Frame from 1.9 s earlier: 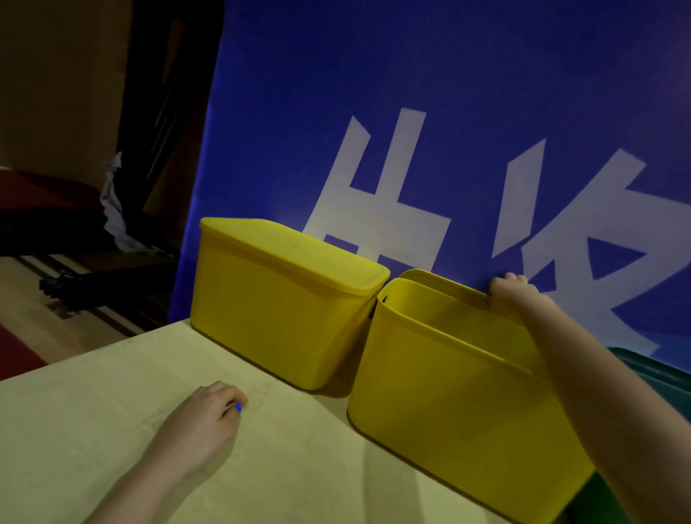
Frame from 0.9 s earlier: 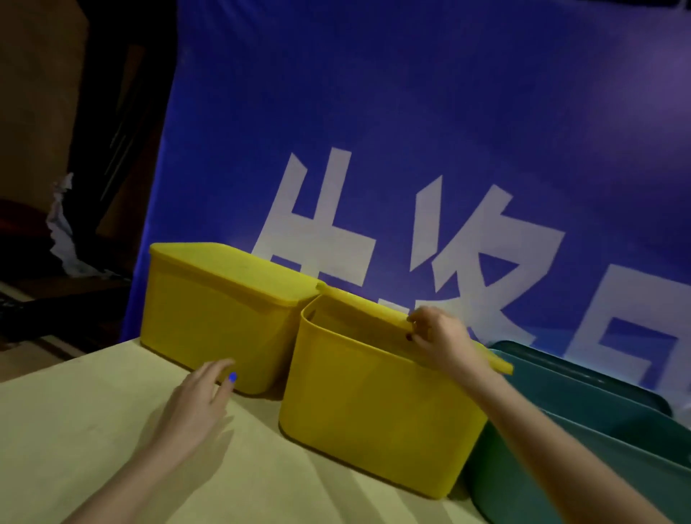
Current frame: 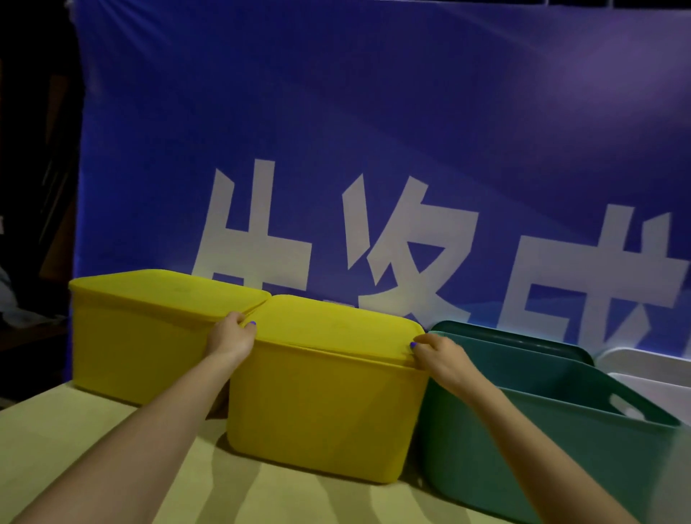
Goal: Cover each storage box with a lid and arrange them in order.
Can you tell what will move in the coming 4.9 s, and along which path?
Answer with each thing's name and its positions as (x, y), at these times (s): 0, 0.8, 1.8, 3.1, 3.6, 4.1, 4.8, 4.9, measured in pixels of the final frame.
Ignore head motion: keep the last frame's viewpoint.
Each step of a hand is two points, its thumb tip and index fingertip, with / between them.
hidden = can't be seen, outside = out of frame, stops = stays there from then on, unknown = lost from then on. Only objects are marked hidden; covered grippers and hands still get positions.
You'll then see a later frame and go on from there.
yellow storage box: (324, 400) (324, 400) (324, 400) (321, 398) (323, 403) (321, 409) (326, 413) (322, 415)
left hand: (249, 321)/(239, 316) (263, 315)/(238, 310) (255, 321)/(238, 324) (259, 316)/(236, 321) (261, 328)/(238, 315) (233, 337)/(231, 340) (229, 346)/(234, 332) (223, 350)/(234, 343)
right hand: (409, 344)/(412, 338) (401, 375)/(419, 352) (403, 375)/(402, 351) (383, 349)/(396, 359) (392, 353)/(401, 360) (399, 376)/(403, 373) (439, 371)/(448, 389) (437, 370)/(443, 389)

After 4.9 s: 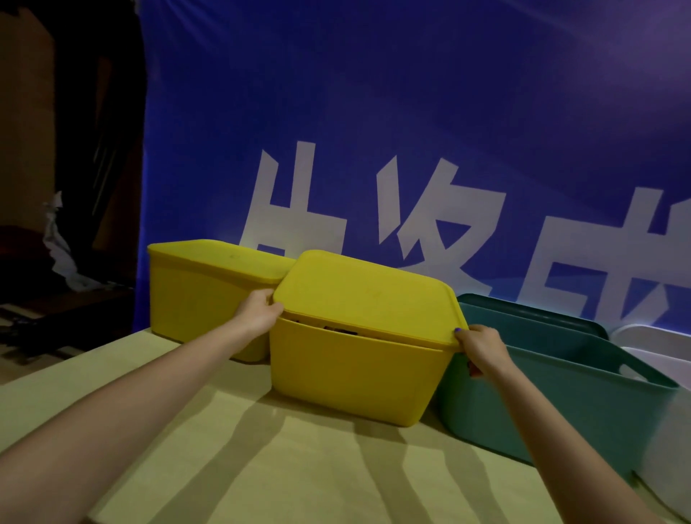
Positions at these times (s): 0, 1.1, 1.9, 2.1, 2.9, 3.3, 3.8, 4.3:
yellow storage box: (356, 362) (341, 393) (342, 396) stops
yellow lid: (367, 298) (353, 306) (353, 316) (352, 317) (349, 318) (351, 328) (348, 321) (358, 317)
left hand: (278, 303)/(285, 299) (257, 273)/(264, 285) (250, 299)/(253, 314) (250, 300)/(254, 317) (298, 301)/(281, 300) (322, 302)/(302, 289) (317, 303)/(302, 291) (334, 324)/(331, 333)
right hand: (457, 329)/(462, 344) (445, 323)/(448, 343) (454, 337)/(463, 360) (454, 337)/(461, 363) (398, 329)/(411, 317) (390, 323)/(404, 310) (388, 314)/(394, 328) (362, 344)/(372, 338)

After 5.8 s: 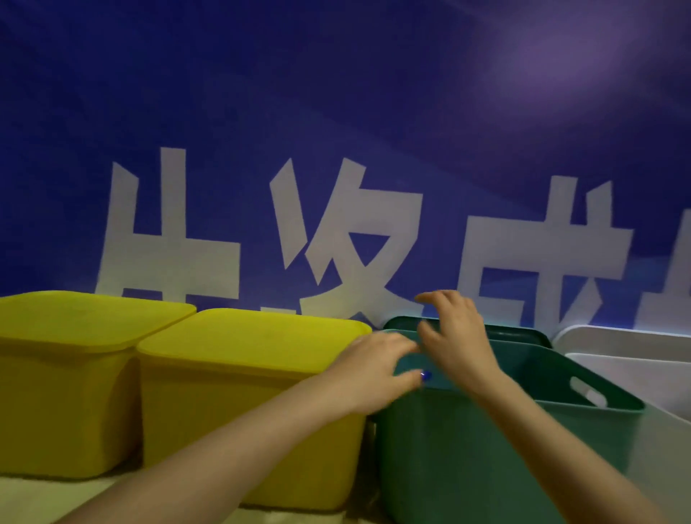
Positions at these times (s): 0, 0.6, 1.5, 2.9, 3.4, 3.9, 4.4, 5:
teal storage box: (502, 443) (489, 444) (502, 444) outside stops
teal lid: (475, 331) (459, 329) (480, 298) outside outside outside (548, 512) (532, 499)
left hand: (430, 369)/(424, 340) (483, 404)/(456, 399) (490, 419)/(474, 412) (408, 464)/(406, 422) outside (453, 490)/(432, 449) (515, 493)/(430, 415) (476, 427)/(429, 395)
right hand: (419, 316)/(415, 296) (475, 326)/(468, 310) (493, 263)/(482, 250) outside outside outside outside (689, 500)/(650, 451)

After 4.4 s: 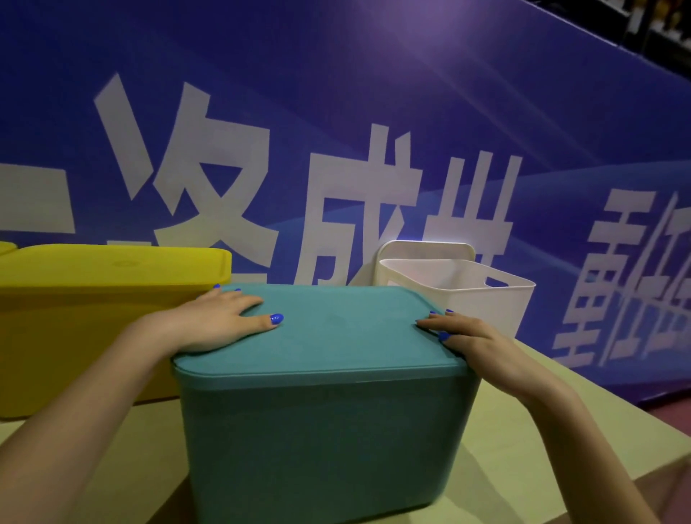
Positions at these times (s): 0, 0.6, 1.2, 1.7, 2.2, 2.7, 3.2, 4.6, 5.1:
teal storage box: (324, 430) (324, 430) (324, 430) (325, 433) (333, 399) (335, 351) (323, 326) (316, 326) (316, 326)
teal lid: (324, 330) (327, 334) (332, 335) (335, 330) (330, 316) (332, 284) (317, 265) stops
white storage box: (464, 300) (464, 300) (464, 300) (464, 300) (464, 300) (464, 300) (464, 300) (457, 325) (480, 349)
left hand: (296, 315)/(267, 299) (293, 298)/(270, 289) (286, 293)/(285, 285) (292, 348)/(296, 340) (282, 355)/(291, 329) (314, 320)/(313, 298) (305, 303)/(290, 279) (353, 266)/(342, 251) (411, 311)/(414, 287)
right hand: (440, 334)/(409, 320) (397, 313)/(393, 299) (379, 294)/(374, 282) (324, 350)/(322, 349) (345, 387)/(353, 333) (352, 340)/(356, 298) (332, 315)/(337, 278) (462, 306)/(456, 305) (462, 318)/(459, 320)

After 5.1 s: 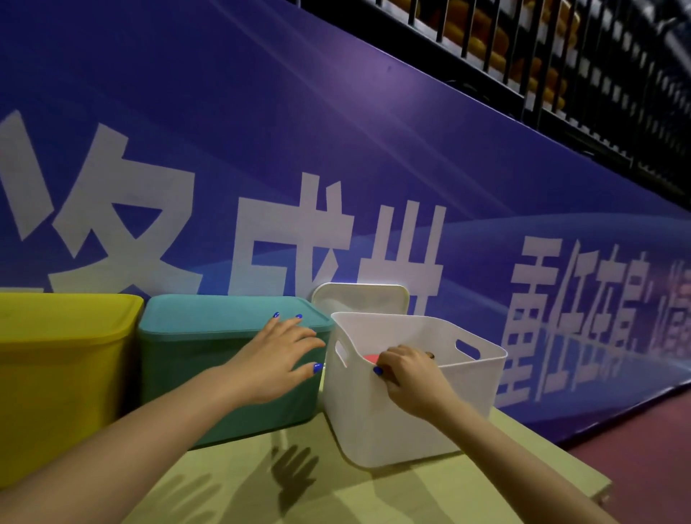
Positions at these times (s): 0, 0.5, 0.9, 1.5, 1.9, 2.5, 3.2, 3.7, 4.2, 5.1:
white storage box: (408, 394) (411, 396) (411, 396) (411, 396) (411, 396) (425, 395) stops
white lid: (361, 299) (361, 299) (353, 301) (402, 292) (427, 330) (434, 329) (432, 330) (432, 331) (421, 332) (422, 333)
left hand: (322, 361)/(329, 334) (312, 311)/(305, 302) (305, 317)/(292, 312) (301, 314)/(290, 327) (391, 344)/(368, 349) (399, 351)/(368, 343) (411, 358)/(390, 313) (404, 348)/(382, 329) (392, 346)/(376, 331) (399, 348)/(370, 318)
right hand: (378, 365)/(377, 367) (355, 299)/(351, 291) (342, 292)/(336, 274) (379, 282)/(371, 282) (412, 339)/(396, 323) (421, 338)/(404, 321) (410, 348)/(408, 330) (404, 348)/(401, 361) (474, 330)/(481, 313) (515, 354)/(513, 360)

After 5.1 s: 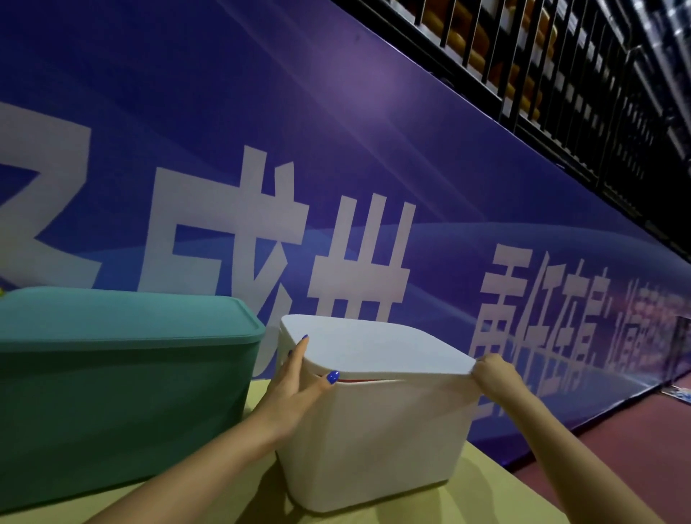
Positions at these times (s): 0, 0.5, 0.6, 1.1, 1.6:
left hand: (338, 369)/(308, 328) (340, 376)/(322, 351) (342, 363)/(325, 352) (353, 349)/(312, 331) (332, 339)/(313, 341)
right hand: (483, 376)/(479, 383) (475, 367)/(468, 371) (468, 365)/(465, 370) (435, 349)/(439, 365) (391, 397)/(388, 354)

